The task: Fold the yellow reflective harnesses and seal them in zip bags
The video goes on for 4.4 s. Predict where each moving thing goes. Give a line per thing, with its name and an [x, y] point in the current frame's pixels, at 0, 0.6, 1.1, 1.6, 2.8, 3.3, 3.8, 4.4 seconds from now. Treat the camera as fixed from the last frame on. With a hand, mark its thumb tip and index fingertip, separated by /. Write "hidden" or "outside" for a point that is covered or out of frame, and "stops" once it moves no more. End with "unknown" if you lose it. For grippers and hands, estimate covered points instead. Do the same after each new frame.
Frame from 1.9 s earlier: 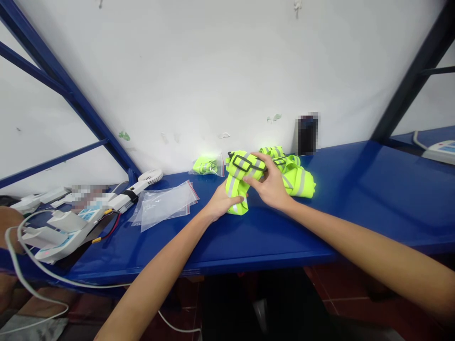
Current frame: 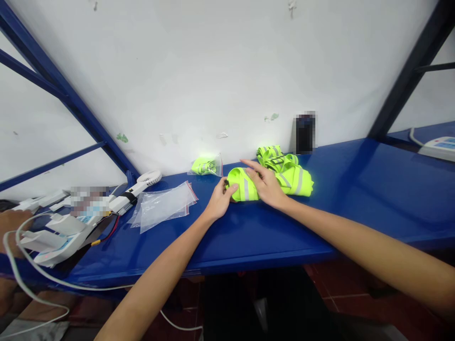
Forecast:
yellow reflective harness: [242, 186] [238, 191] [240, 190] [242, 189] [240, 181] [242, 177] [241, 180] [243, 175]
clear zip bag: [167, 206] [167, 206] [167, 206] [167, 206] [163, 207] [209, 185] [212, 185] [215, 184]
left hand: [237, 184]/[236, 181] [232, 179]/[228, 185] [237, 183]/[232, 178] [241, 187]/[235, 173] [194, 177]/[187, 181] [216, 182]/[219, 187] unknown
right hand: [248, 170]/[240, 163] [241, 177]/[235, 176] [243, 171]/[240, 181] [242, 173]/[242, 174] [240, 187]/[238, 170] [242, 175]/[240, 168] [242, 178]/[237, 165] [245, 179]/[244, 163]

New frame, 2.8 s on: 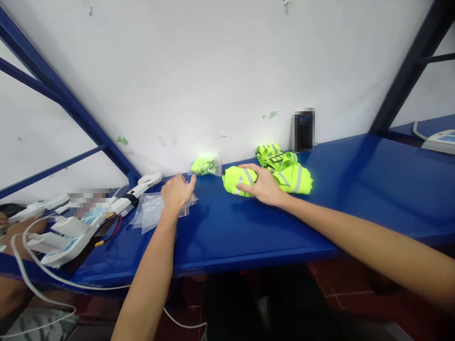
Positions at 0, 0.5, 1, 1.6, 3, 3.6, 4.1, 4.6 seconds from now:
yellow reflective harness: [239, 180] [240, 177] [239, 179] [242, 174] [241, 187] [236, 190] [224, 185] [207, 188]
clear zip bag: [164, 207] [208, 185] [211, 184] [214, 183] [210, 187] [212, 189] [214, 187] [210, 189]
left hand: [194, 177]/[187, 181] [215, 181]/[218, 187] unknown
right hand: [239, 187]/[237, 169] [240, 174]/[239, 167] [240, 177]/[236, 165] [243, 178]/[243, 162] [238, 186]/[235, 175] [235, 186]/[230, 176] [241, 187]/[243, 174] [236, 193]/[228, 191]

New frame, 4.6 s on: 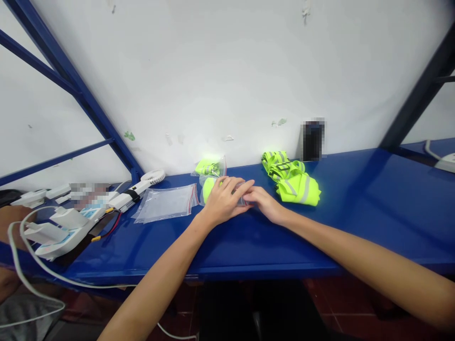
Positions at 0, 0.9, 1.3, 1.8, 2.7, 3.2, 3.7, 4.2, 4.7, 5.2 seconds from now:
yellow reflective harness: [212, 190] [232, 219] [232, 234] [233, 230] [235, 235] [236, 240] [219, 186] [230, 172] [217, 168] [221, 168]
clear zip bag: [215, 192] [232, 218] [229, 233] [232, 228] [234, 235] [237, 237] [224, 178] [229, 172] [217, 168] [225, 169]
left hand: [250, 203]/[254, 183] [240, 195]/[232, 202] [237, 205]/[236, 195] [236, 191]/[235, 194] [241, 201]/[238, 202] [241, 200]/[236, 203] [221, 179]/[229, 184] [230, 185]/[231, 187] [238, 195]/[241, 198] [241, 195]/[244, 200]
right hand: [242, 198]/[233, 196] [243, 193]/[248, 187] [239, 201]/[241, 203] [242, 192]/[240, 197] [244, 202]/[246, 206] [270, 216]/[284, 222] [262, 160]/[256, 163] [237, 178]/[238, 164] [224, 172]/[226, 157] [298, 183]/[292, 178]

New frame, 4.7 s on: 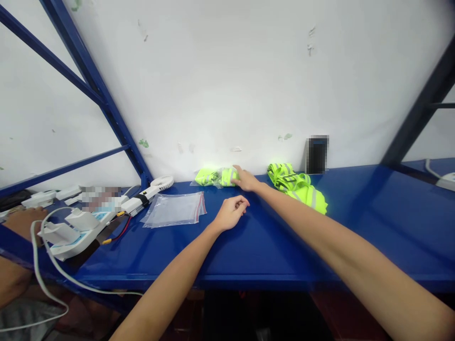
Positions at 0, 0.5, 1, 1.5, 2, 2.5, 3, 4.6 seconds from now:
clear zip bag: [227, 177] [238, 176] stops
yellow reflective harness: [310, 199] [306, 200] [249, 211] [248, 212] [248, 231] [257, 244] [256, 246] [246, 241]
left hand: [247, 204]/[249, 207] [249, 204]/[252, 208] [251, 210]/[248, 198] [227, 186]/[236, 191] [243, 218]/[250, 200] [241, 200]/[238, 183] [239, 195]/[240, 191] [236, 192]/[239, 187]
right hand: [232, 181]/[234, 167] [305, 194]/[299, 190] [250, 210]/[245, 199] [259, 199]/[258, 198] [262, 212]/[255, 203] [255, 204]/[252, 189] [259, 199]/[250, 196] [248, 192]/[248, 186]

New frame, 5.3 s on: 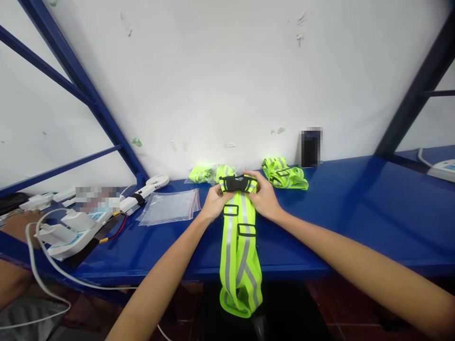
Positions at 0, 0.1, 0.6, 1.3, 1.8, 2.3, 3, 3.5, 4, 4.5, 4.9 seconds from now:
yellow reflective harness: [239, 237] [239, 238] [238, 239] [237, 240] [236, 240] [238, 240] [241, 244] [245, 247] [245, 246] [240, 243] [237, 241]
left hand: [238, 194]/[235, 188] [238, 193]/[235, 187] [237, 191]/[236, 185] [235, 192]/[232, 185] [228, 188]/[232, 188] [238, 192]/[238, 188] [239, 193]/[233, 187] [231, 184]/[235, 185] [235, 192]/[231, 181] [234, 192]/[229, 182] [231, 192]/[227, 182]
right hand: [247, 190]/[242, 174] [246, 189]/[242, 173] [245, 191]/[241, 173] [240, 191]/[234, 180] [240, 186]/[235, 175] [244, 186]/[247, 161] [241, 189]/[239, 183] [246, 190]/[239, 186] [242, 192]/[242, 171] [240, 194]/[237, 183] [242, 186]/[237, 183]

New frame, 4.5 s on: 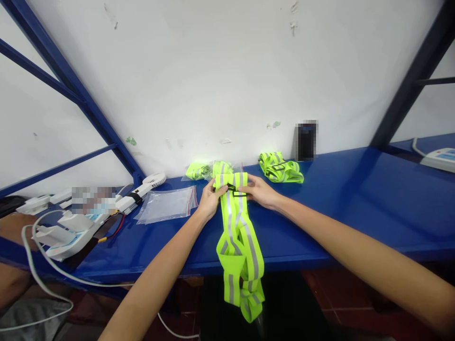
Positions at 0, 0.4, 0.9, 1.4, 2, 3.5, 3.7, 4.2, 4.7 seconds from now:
left hand: [230, 188]/[226, 178] [228, 188]/[224, 178] [228, 185]/[209, 169] [234, 185]/[236, 183] [239, 190]/[238, 185] [239, 192]/[243, 189] [241, 197]/[242, 191] [240, 193]/[238, 186] [235, 193]/[235, 187]
right hand: [236, 189]/[233, 179] [238, 181]/[233, 178] [240, 181]/[236, 174] [238, 183]/[236, 174] [238, 189]/[233, 169] [245, 185]/[238, 170] [245, 185]/[238, 169] [247, 185]/[236, 179] [238, 193]/[230, 181]

